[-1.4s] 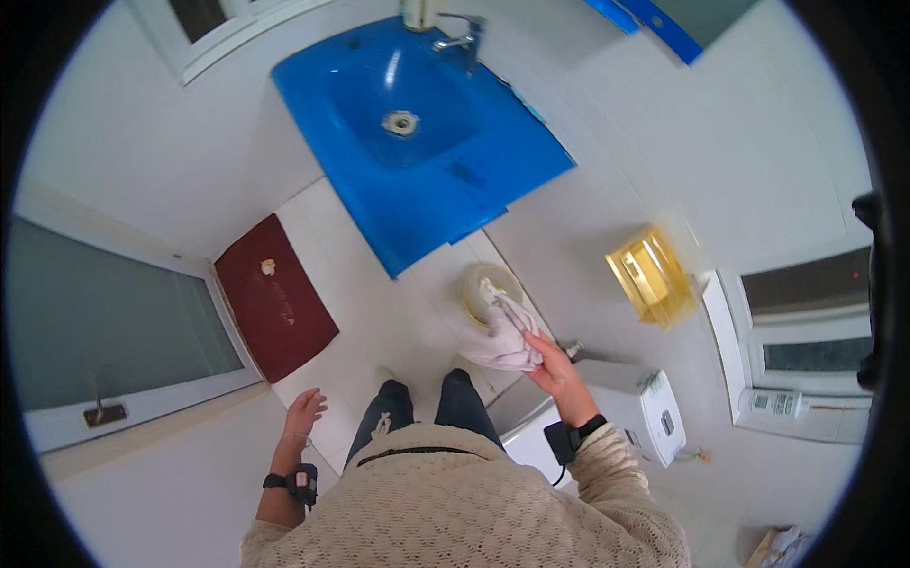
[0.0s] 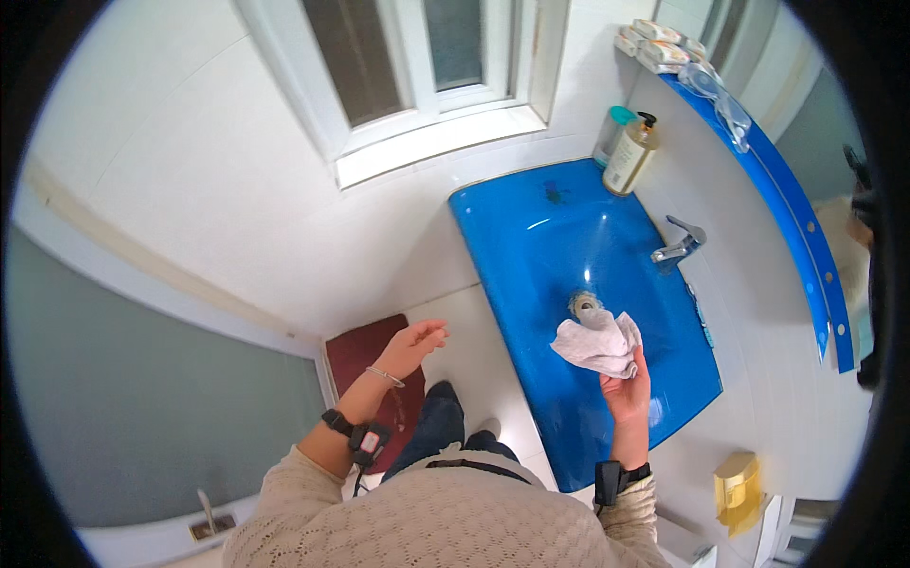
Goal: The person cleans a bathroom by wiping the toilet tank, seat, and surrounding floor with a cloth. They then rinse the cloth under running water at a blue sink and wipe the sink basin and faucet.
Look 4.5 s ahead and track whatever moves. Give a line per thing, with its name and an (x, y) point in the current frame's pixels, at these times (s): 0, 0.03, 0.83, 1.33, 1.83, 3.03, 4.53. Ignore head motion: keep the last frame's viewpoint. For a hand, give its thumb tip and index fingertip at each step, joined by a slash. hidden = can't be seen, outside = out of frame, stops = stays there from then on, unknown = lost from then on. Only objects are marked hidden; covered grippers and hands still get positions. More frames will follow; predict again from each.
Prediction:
pale pink cloth: (599, 344) (602, 341) (620, 266) (614, 273) (633, 271) hidden (611, 290)
left hand: (438, 334)/(443, 324) (446, 326)/(451, 317) (573, 218)/(579, 224) (592, 240)/(594, 246) (632, 278)/(628, 277) (628, 286)/(619, 295) (600, 248)/(593, 259)
right hand: (640, 345)/(626, 329) (642, 342)/(628, 326) (643, 263)/(647, 254) (618, 275)/(619, 267) (643, 278)/(635, 270) (629, 286)/(623, 295) (646, 317)/(636, 316)

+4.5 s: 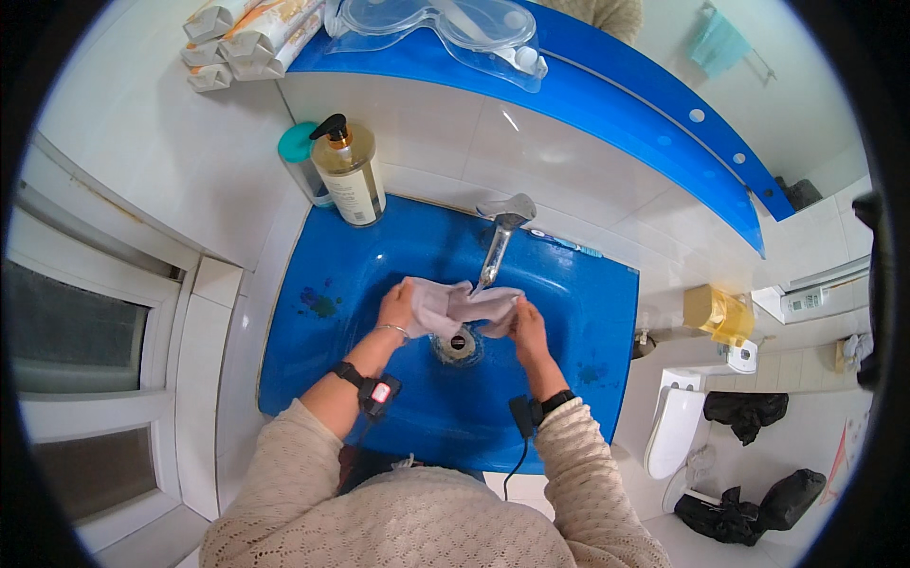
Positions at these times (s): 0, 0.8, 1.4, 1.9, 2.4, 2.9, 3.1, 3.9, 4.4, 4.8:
pale pink cloth: (461, 307) (492, 312) (463, 319) (473, 305) (459, 310) (458, 307) (466, 301) (512, 379) (479, 287) (381, 354)
left hand: (411, 280)/(414, 287) (469, 313)/(462, 292) (472, 300)/(474, 288) (485, 295)/(476, 302) (445, 292)/(445, 297) (445, 290)/(447, 296) (441, 282)/(445, 282) (381, 351)/(378, 338) (356, 380)/(341, 358) (347, 378)/(334, 357)
right hand: (517, 300)/(505, 302) (525, 315)/(517, 317) (456, 319)/(446, 313) (459, 325)/(465, 314) (481, 298)/(481, 301) (477, 311)/(479, 307) (495, 307)/(489, 308) (537, 388)/(525, 379) (446, 273)/(461, 269) (360, 383)/(364, 357)

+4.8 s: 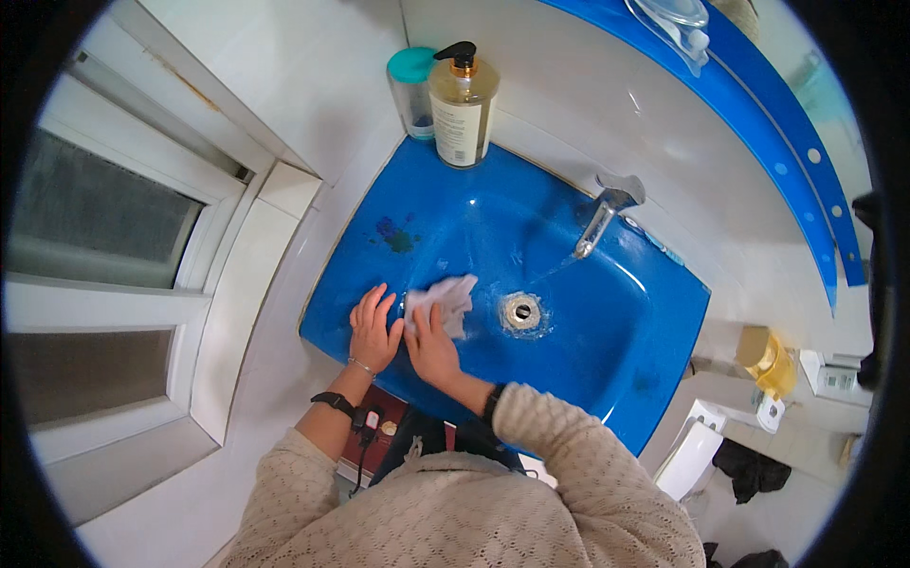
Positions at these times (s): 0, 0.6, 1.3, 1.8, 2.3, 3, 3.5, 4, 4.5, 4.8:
pale pink cloth: (442, 302) (490, 342) (631, 309) (532, 224) (454, 220) (547, 301) (548, 268) (541, 275) (539, 278) (545, 273)
left hand: (401, 320)/(393, 295) (404, 316)/(398, 293) (399, 320)/(393, 297) (401, 323)/(395, 300) (404, 322)/(397, 298) (417, 307)/(411, 284) (533, 247)/(528, 242) (554, 272)/(541, 268) (522, 276)/(503, 257) (479, 251)/(475, 250)
right hand: (413, 329)/(424, 302) (479, 375)/(482, 358) (619, 336)/(626, 317) (526, 257)/(521, 233) (432, 261)/(435, 234) (576, 289)/(561, 288) (571, 259)/(549, 256) (556, 263)/(544, 267) (563, 275)/(567, 259) (589, 279)/(594, 274)

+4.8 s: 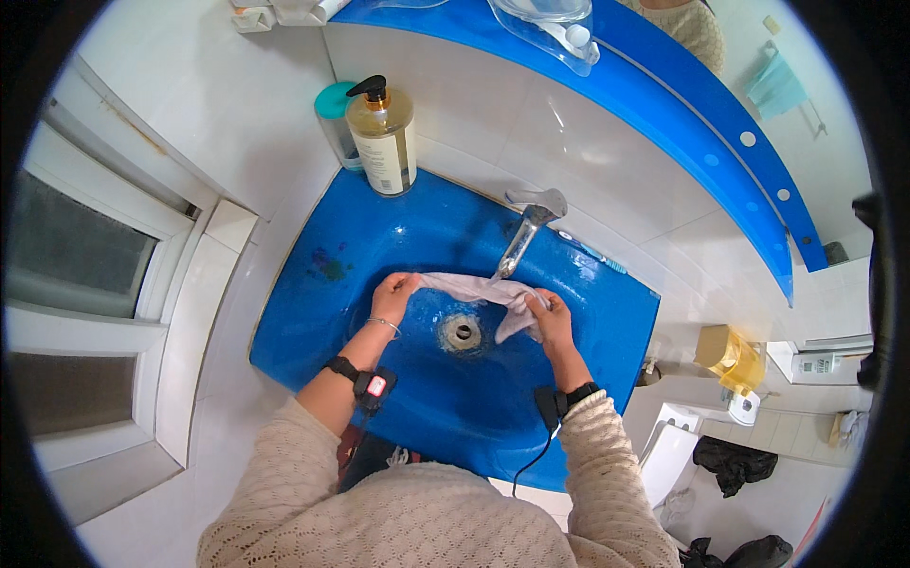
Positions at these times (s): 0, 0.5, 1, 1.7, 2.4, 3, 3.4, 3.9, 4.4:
pale pink cloth: (483, 294) (482, 308) (504, 300) (476, 307) (499, 312) (472, 312) (483, 299) (466, 296) (474, 302)
left hand: (416, 276)/(414, 275) (476, 305)/(472, 270) (459, 274)/(467, 263) (486, 337)/(490, 327) (484, 308)/(480, 287) (470, 281)/(474, 274) (503, 296)/(491, 303) (447, 274)/(445, 279) (477, 298)/(473, 302)
right hand: (528, 296)/(534, 291) (480, 316)/(489, 276) (518, 299)/(530, 283) (519, 290)/(499, 286) (540, 320)/(528, 322) (472, 299)/(458, 301) (465, 324)/(470, 316) (500, 294)/(484, 302) (489, 294)/(488, 290)

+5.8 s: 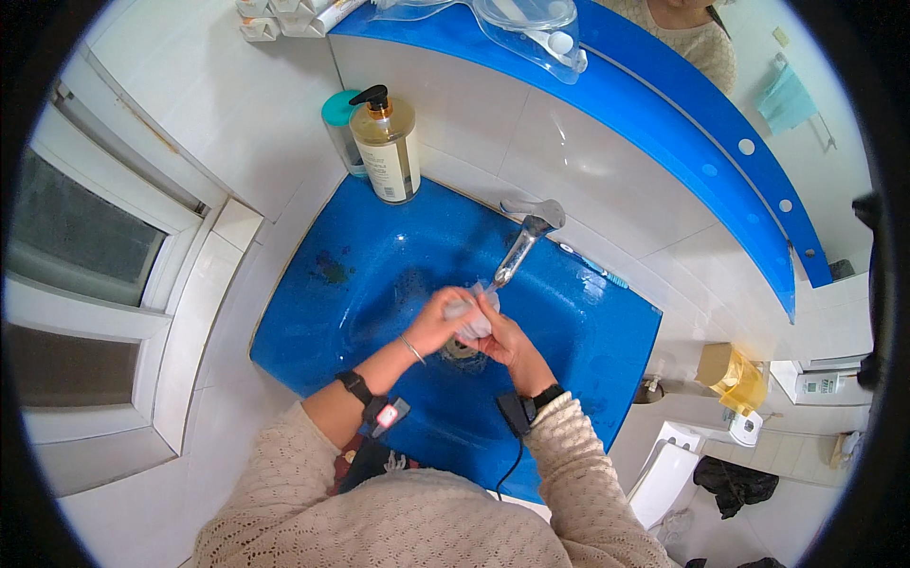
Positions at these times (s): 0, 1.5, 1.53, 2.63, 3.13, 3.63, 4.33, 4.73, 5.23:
pale pink cloth: (473, 312) (458, 303) (457, 302) (472, 301) (424, 316) (485, 349) (458, 272) (523, 364) (403, 330)
left hand: (477, 318)/(472, 306) (450, 294)/(457, 294) (453, 294)/(461, 295) (432, 341)/(427, 317) (351, 359)/(350, 338) stops
right hand: (481, 297)/(463, 303) (491, 303)/(495, 298) (483, 302)/(483, 298) (471, 323)/(466, 316) (436, 350)/(424, 333) (487, 373)/(486, 359) (460, 298)/(444, 273) (512, 391)/(507, 370) (371, 346)/(378, 323)

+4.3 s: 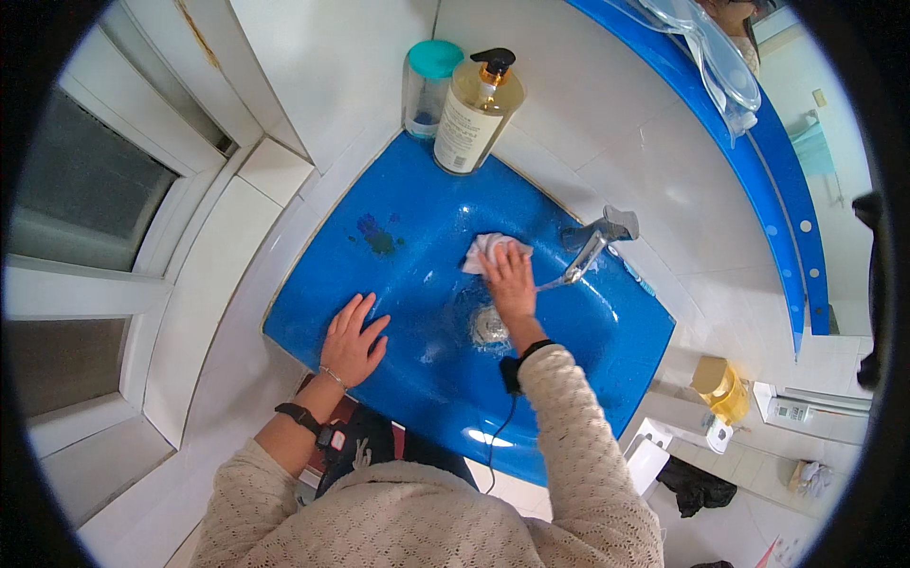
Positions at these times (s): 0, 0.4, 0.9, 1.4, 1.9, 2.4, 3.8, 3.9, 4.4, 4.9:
pale pink cloth: (493, 253) (543, 351) (436, 308) (553, 379) (549, 320) (543, 313) (532, 254) (562, 283) (492, 379) (464, 218)
right hand: (491, 279)/(479, 252) (529, 376)/(526, 355) (400, 324)/(408, 299) (524, 418)/(524, 396) (498, 330)/(502, 321) (524, 342)/(530, 318) (546, 282)/(533, 256) (565, 309)/(560, 281) (488, 399)/(485, 380) (431, 239)/(458, 215)

